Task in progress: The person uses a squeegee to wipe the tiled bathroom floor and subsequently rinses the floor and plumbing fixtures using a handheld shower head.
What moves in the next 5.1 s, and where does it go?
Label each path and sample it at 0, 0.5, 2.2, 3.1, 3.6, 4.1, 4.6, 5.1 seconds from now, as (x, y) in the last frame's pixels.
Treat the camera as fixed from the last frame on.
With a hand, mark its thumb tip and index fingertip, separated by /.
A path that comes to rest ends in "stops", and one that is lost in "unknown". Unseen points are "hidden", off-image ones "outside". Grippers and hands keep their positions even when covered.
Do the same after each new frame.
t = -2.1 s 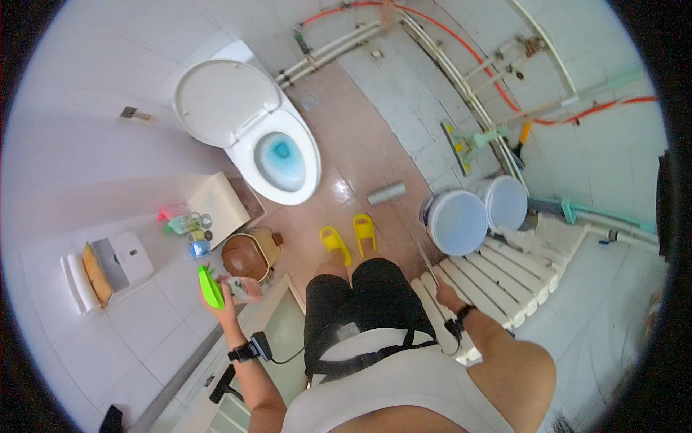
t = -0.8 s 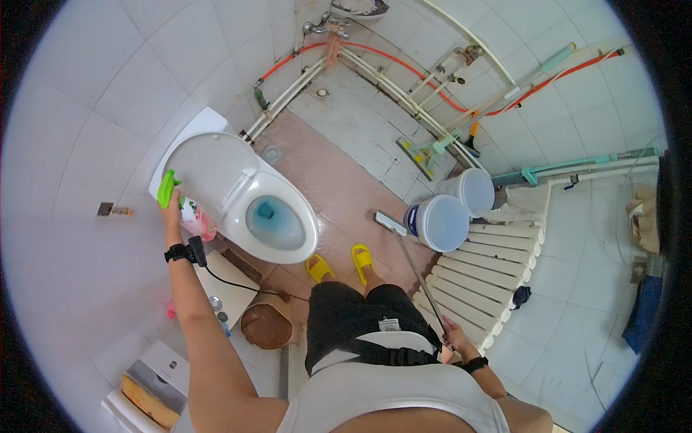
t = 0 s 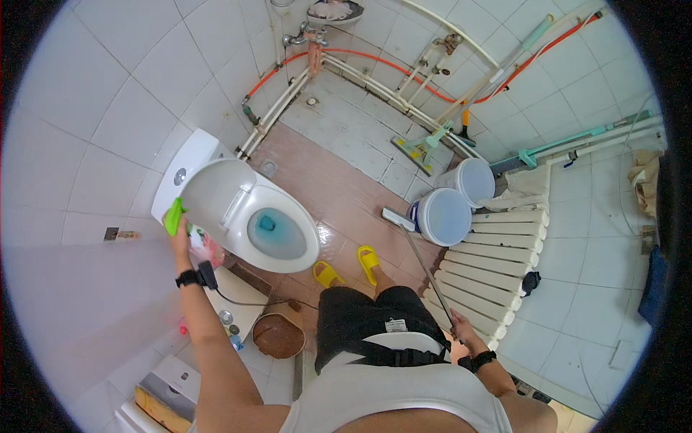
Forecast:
spray bottle with green trigger: (195, 238) (272, 306) (250, 337) (252, 332) (255, 336) (270, 337) (276, 332) (272, 338)
long-handled gray floor squeegee brush: (425, 267) (413, 241) (355, 105) (348, 103) (400, 215) (315, 104) (383, 180) (338, 88)
white toilet lid: (216, 198) (281, 164) stops
left hand: (182, 216)/(175, 209) (272, 294)/(270, 286) (252, 329)/(240, 315) (255, 329)/(244, 315) (258, 331)/(248, 318) (271, 333)/(258, 322) (279, 328)/(267, 315) (276, 339)/(261, 327)
right hand: (453, 313)/(451, 307) (445, 286)/(442, 274) (394, 146)/(393, 140) (385, 146)/(382, 136) (438, 287)/(436, 268) (361, 149)/(358, 135) (429, 245)/(426, 225) (378, 131)/(376, 118)

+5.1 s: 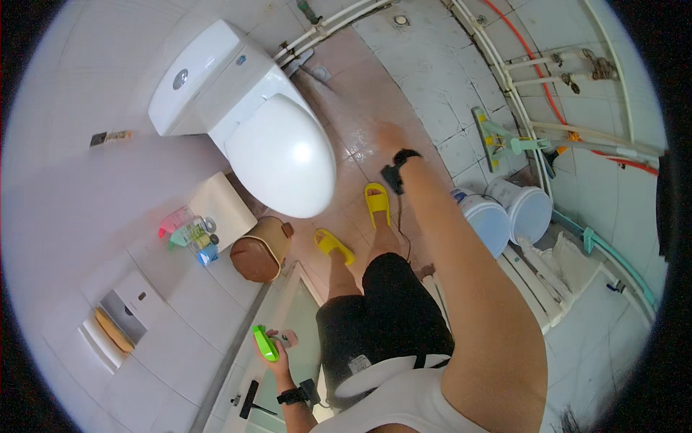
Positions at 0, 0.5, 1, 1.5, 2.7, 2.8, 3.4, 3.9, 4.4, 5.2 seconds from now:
spray bottle with green trigger: (272, 341) (267, 351) (250, 366) (250, 362) (249, 377) (248, 376) (246, 367) (240, 371) (234, 370) (232, 386)
long-handled gray floor squeegee brush: (332, 91) (377, 92) (409, 90) (398, 97) (330, 137) (330, 127) (403, 263) (375, 158) (394, 264) (342, 292)
left hand: (276, 342)/(261, 330) (272, 345)/(258, 332) (253, 363)/(240, 349) (253, 362)/(240, 347) (251, 374)/(238, 363) (252, 375)/(238, 364) (250, 364)/(240, 353) (243, 371)/(233, 361) (236, 366)/(228, 358) (234, 380)/(219, 376)
right hand: (372, 132)/(370, 120) (402, 141)/(402, 130) (433, 134)/(432, 118) (441, 145)/(438, 133) (364, 185)/(365, 177) (361, 180)/(362, 174) (431, 332)/(433, 315) (397, 211)/(397, 206) (409, 316)/(410, 304) (395, 312)/(389, 303)

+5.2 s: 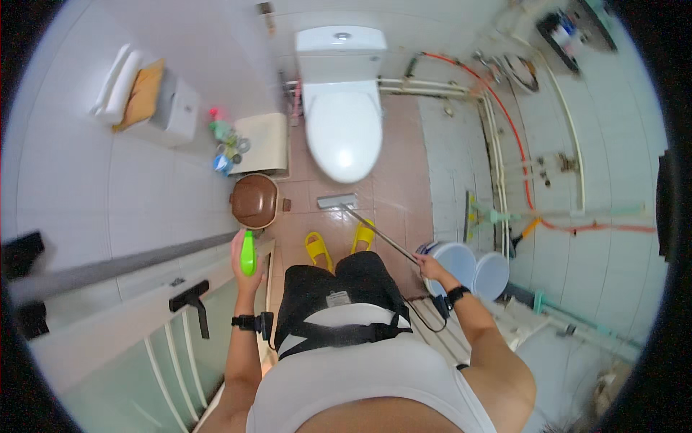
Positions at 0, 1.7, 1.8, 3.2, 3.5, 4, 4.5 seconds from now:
spray bottle with green trigger: (250, 255) (286, 237) (286, 238) (288, 242) (288, 240) (285, 238) (291, 242)
long-handled gray floor squeegee brush: (375, 229) (395, 249) (395, 249) (390, 256) stops
left hand: (256, 250)/(248, 232) (289, 243)/(288, 225) (289, 244)/(288, 226) (291, 246)/(289, 235) (292, 243)/(288, 228) (290, 240)/(286, 224) (293, 243)/(295, 235)
right hand: (417, 257)/(412, 250) (423, 286)/(422, 277) (423, 285)/(422, 276) (418, 295)/(417, 287) stops

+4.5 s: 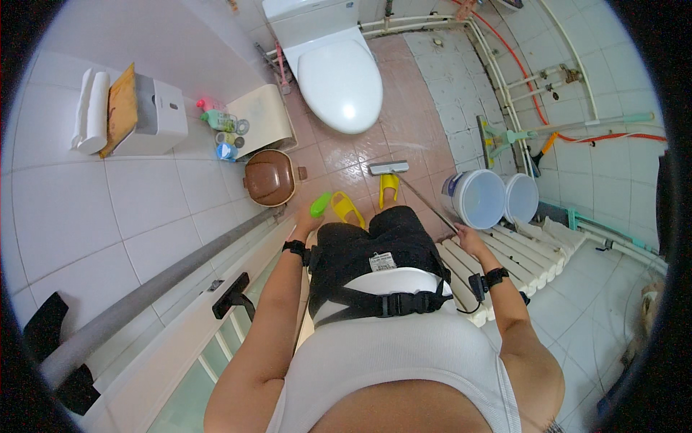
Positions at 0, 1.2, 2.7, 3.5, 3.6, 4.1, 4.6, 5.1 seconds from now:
spray bottle with green trigger: (319, 207) (293, 205) (303, 242) (308, 244) (309, 244) (311, 253) stops
long-handled gray floor squeegee brush: (419, 197) (413, 188) (419, 144) (430, 145) (425, 144) (354, 143) (401, 148) (384, 152)
left hand: (321, 208)/(321, 199) (300, 203)/(292, 189) (308, 237)/(297, 223) (312, 240)/(302, 226) (314, 239)/(304, 224) (315, 249)/(306, 233) stops
right hand: (459, 231)/(456, 223) (460, 220)/(455, 211) (480, 152)/(468, 143) (494, 153)/(479, 147) (488, 153)/(472, 146) (408, 144)/(398, 141) (459, 161)/(447, 155) (437, 168)/(427, 164)

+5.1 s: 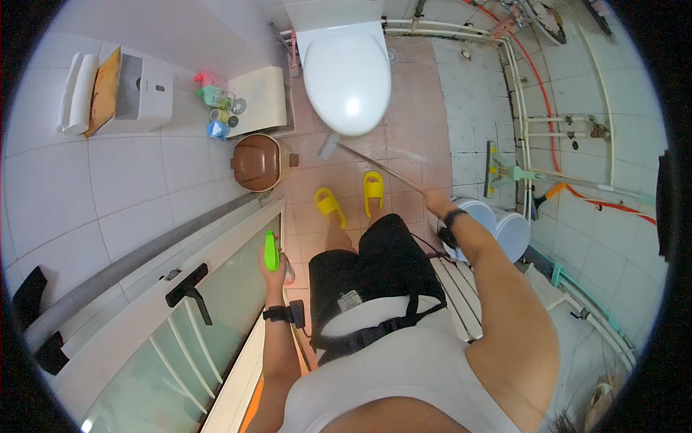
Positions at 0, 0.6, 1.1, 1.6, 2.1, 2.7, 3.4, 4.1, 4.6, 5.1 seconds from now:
spray bottle with green trigger: (275, 254) (276, 244) (269, 244) (270, 234) (269, 213) (278, 208) (265, 221) (263, 257) (268, 250) (276, 256)
long-handled gray floor squeegee brush: (374, 163) (411, 148) (413, 173) (423, 197) (447, 158) (453, 168) (401, 182) (398, 172) (350, 150) (348, 141)
left hand: (281, 252)/(276, 237) (284, 242)/(277, 229) (276, 243)/(270, 226) (277, 232)/(273, 214) (277, 213)/(275, 197) (282, 207)/(280, 188) (271, 219)/(267, 203) (269, 254)/(261, 238) (274, 247)/(267, 230) (281, 252)/(273, 236)
right hand: (426, 193)/(416, 185) (441, 195)/(440, 192) (436, 225)/(439, 217) (435, 261)/(439, 247) (454, 212)/(458, 201) (455, 224)/(460, 212) (452, 226)/(447, 216) (461, 194)/(455, 189) (407, 158)/(401, 156) (397, 153)/(397, 153)

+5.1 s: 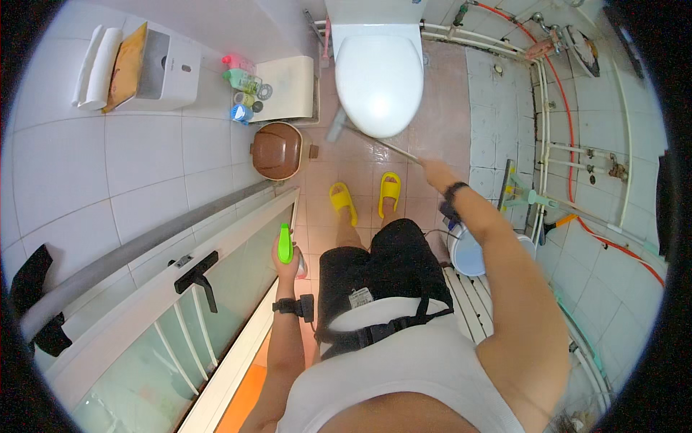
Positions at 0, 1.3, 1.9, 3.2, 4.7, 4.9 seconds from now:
spray bottle with green trigger: (289, 249) (280, 234) (306, 203) (317, 192) (299, 193) (294, 184)
long-handled gray floor squeegee brush: (376, 142) (435, 203) (487, 210) (450, 220) (456, 153) (473, 169)
left hand: (294, 246)/(289, 229) (288, 230)/(285, 210) (314, 202)/(315, 185) (323, 193)/(327, 172) (307, 193)/(308, 172) (303, 180)/(304, 162)
right hand: (424, 163)/(423, 162) (459, 257)/(461, 245) (467, 238)/(472, 227) (439, 284)/(446, 267) (458, 206)/(460, 200) (477, 225)/(478, 216)

